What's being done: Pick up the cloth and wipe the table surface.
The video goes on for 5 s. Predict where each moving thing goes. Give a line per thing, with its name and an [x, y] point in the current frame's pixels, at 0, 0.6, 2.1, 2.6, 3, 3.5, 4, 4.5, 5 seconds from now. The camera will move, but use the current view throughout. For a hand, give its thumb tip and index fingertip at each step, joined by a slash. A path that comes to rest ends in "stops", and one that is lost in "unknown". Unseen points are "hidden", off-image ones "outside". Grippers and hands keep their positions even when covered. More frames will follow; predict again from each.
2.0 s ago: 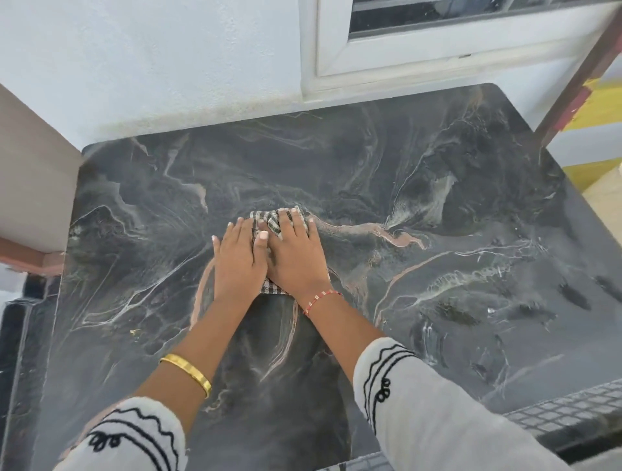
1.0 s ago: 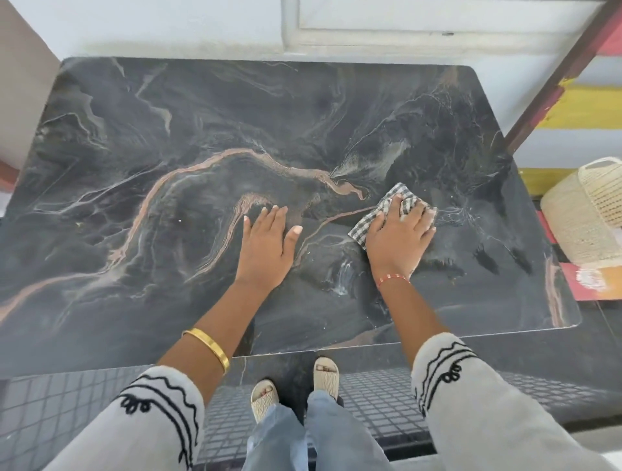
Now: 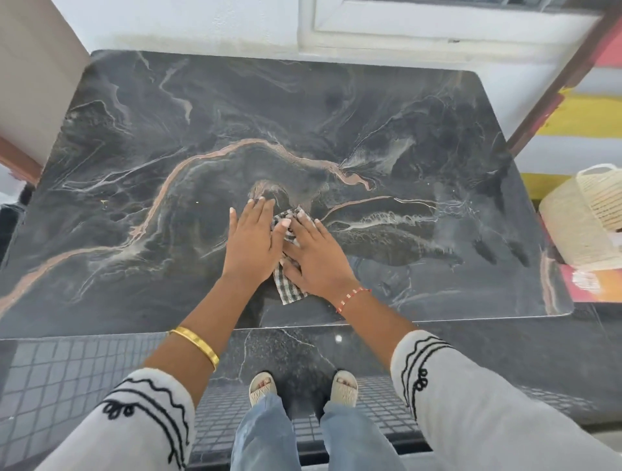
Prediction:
checkered cloth: [289, 257] [432, 258] [350, 345] [423, 276] [454, 274] [465, 265] [464, 213] [455, 150] [498, 171]
left hand: [281, 220]/[269, 199] [401, 251]/[380, 226] [311, 268]/[305, 244] [349, 252]/[338, 234] [393, 247]/[379, 240] [447, 235]/[425, 219] [434, 202]/[419, 188] [442, 152]/[417, 144] [492, 169]/[469, 160]
right hand: [286, 260]/[282, 242] [433, 263]/[438, 244] [331, 317]/[356, 339] [434, 248]/[412, 264] [498, 227]/[492, 239] [425, 261]/[465, 237] [432, 215]/[444, 192] [427, 152]/[447, 133] [474, 168]/[499, 152]

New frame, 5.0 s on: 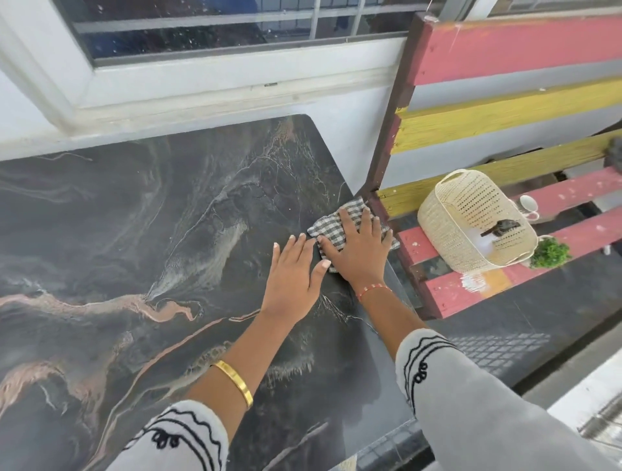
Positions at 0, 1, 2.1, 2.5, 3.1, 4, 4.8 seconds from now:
checkered cloth: [348, 231] [397, 396] [395, 393] [349, 431] [413, 382] [358, 246] [305, 147]
left hand: [323, 261]/[309, 235] [352, 358]/[328, 325] [332, 407]/[308, 368] [308, 416]/[288, 378] [375, 384]/[351, 350] [326, 235]/[307, 221] [287, 148]/[269, 144]
right hand: [322, 236]/[345, 208] [396, 401]/[390, 379] [362, 403]/[368, 365] outside/[304, 454] [398, 400]/[376, 359] [330, 258]/[321, 234] [280, 155]/[278, 132]

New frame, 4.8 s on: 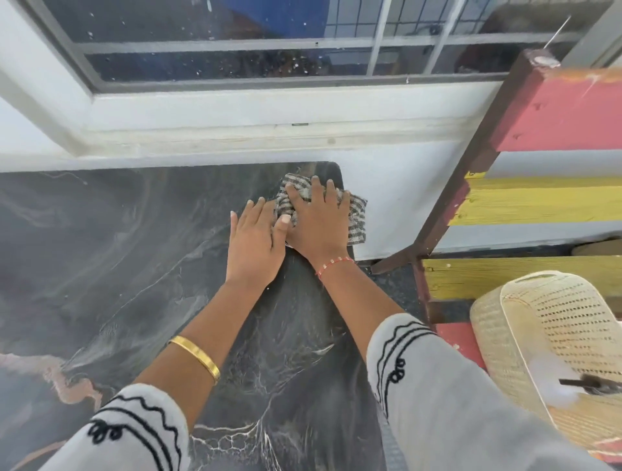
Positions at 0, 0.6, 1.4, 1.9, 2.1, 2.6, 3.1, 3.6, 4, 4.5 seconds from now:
checkered cloth: [321, 208] [313, 184] [322, 371] [288, 382] [293, 395] [274, 366] [212, 431] [217, 470] outside outside
left hand: [281, 217]/[271, 200] [293, 217]/[278, 199] [216, 441]/[221, 366] outside/[120, 434] outside/[148, 431] outside/[163, 428] outside/[110, 454] outside outside outside
right hand: [285, 215]/[292, 184] [308, 181]/[329, 164] outside/[296, 435] [295, 396]/[275, 427] [291, 414]/[330, 383] [220, 449]/[266, 393] outside outside outside outside

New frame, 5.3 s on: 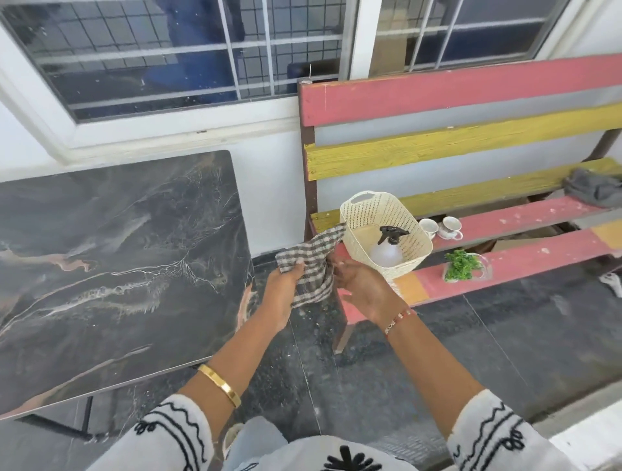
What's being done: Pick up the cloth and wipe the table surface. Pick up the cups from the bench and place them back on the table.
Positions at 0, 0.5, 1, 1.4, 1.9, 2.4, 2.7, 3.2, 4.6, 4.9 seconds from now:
checkered cloth: [311, 264] [357, 249] [374, 211] [379, 208] [368, 229] stops
white cup: [428, 229] [428, 229] [428, 229] [428, 229] [428, 229] [428, 229] [428, 229] [429, 225] [378, 166] [296, 175]
white cup: [450, 227] [450, 227] [450, 227] [450, 227] [450, 227] [450, 227] [450, 227] [450, 227] [415, 159] [336, 161]
left hand: [307, 260]/[305, 264] [345, 236]/[343, 243] [364, 214]/[363, 211] [371, 211]/[357, 208] [356, 233]/[355, 229] [391, 197]/[385, 191] [436, 206]/[435, 203] [442, 234]/[426, 230] [384, 181]/[385, 196] [303, 196]/[311, 208]
right hand: [335, 267]/[325, 259] [366, 247]/[366, 245] [388, 217]/[387, 210] [393, 211]/[394, 206] [385, 229]/[375, 223] [412, 201]/[407, 195] [457, 210]/[454, 208] [456, 235]/[457, 236] [412, 172]/[416, 182] [339, 174]/[338, 185]

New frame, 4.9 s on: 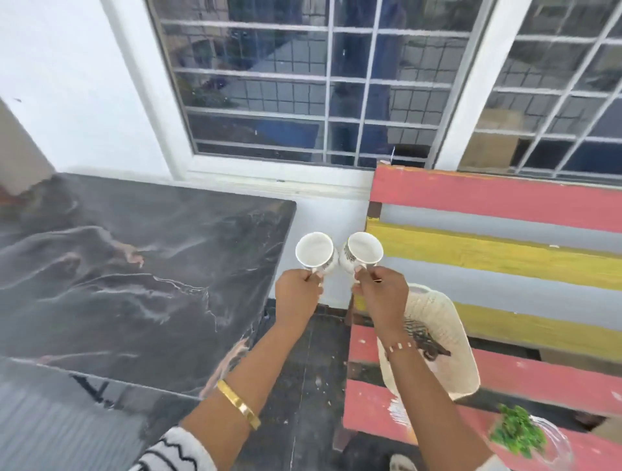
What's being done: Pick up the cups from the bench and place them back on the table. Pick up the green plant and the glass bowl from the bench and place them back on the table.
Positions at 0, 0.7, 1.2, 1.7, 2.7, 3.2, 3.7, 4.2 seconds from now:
white cup: [316, 253] [118, 270] [57, 253] [39, 253] [50, 246] [31, 242] [169, 270] [169, 270]
white cup: [362, 252] [165, 256] [96, 247] [78, 248] [123, 252] stops
left hand: [314, 276]/[319, 290] [112, 293]/[122, 299] [49, 269]/[53, 270] [21, 266]/[15, 268] [21, 251]/[19, 267] [13, 247]/[17, 241] [98, 275]/[107, 268] [258, 331]/[267, 325]
right hand: [359, 266]/[353, 278] [159, 271]/[160, 288] [92, 256]/[88, 271] [69, 255]/[72, 268] [112, 262]/[104, 270] [103, 264]/[122, 266] [151, 292]/[170, 290] [294, 365]/[308, 359]

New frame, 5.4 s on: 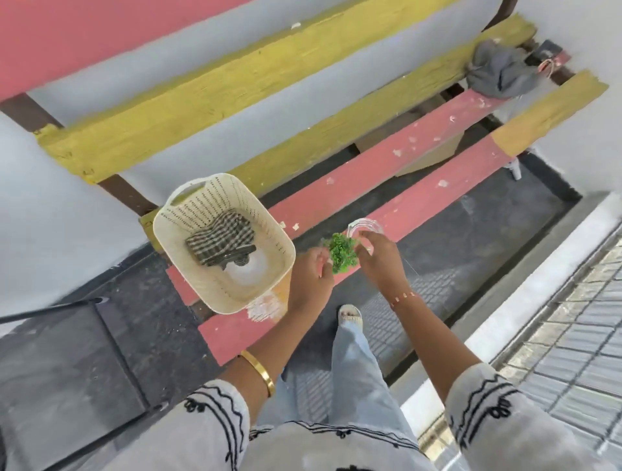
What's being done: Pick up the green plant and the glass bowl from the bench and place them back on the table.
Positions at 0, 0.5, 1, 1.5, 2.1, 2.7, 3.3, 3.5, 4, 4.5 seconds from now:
small green plant: [341, 252] [343, 251] [343, 250] [304, 298] [114, 445] outside outside outside outside outside
clear glass bowl: [365, 233] [365, 233] [363, 238] [337, 283] [188, 397] outside outside outside outside outside
left hand: [326, 261]/[327, 251] [354, 257]/[321, 241] [352, 253]/[336, 246] [314, 294]/[299, 296] [111, 452]/[115, 451] outside outside outside outside outside
right hand: [359, 246]/[359, 233] [381, 236]/[375, 221] [384, 240]/[377, 228] [357, 277]/[343, 268] [210, 379]/[197, 371] outside outside outside outside outside

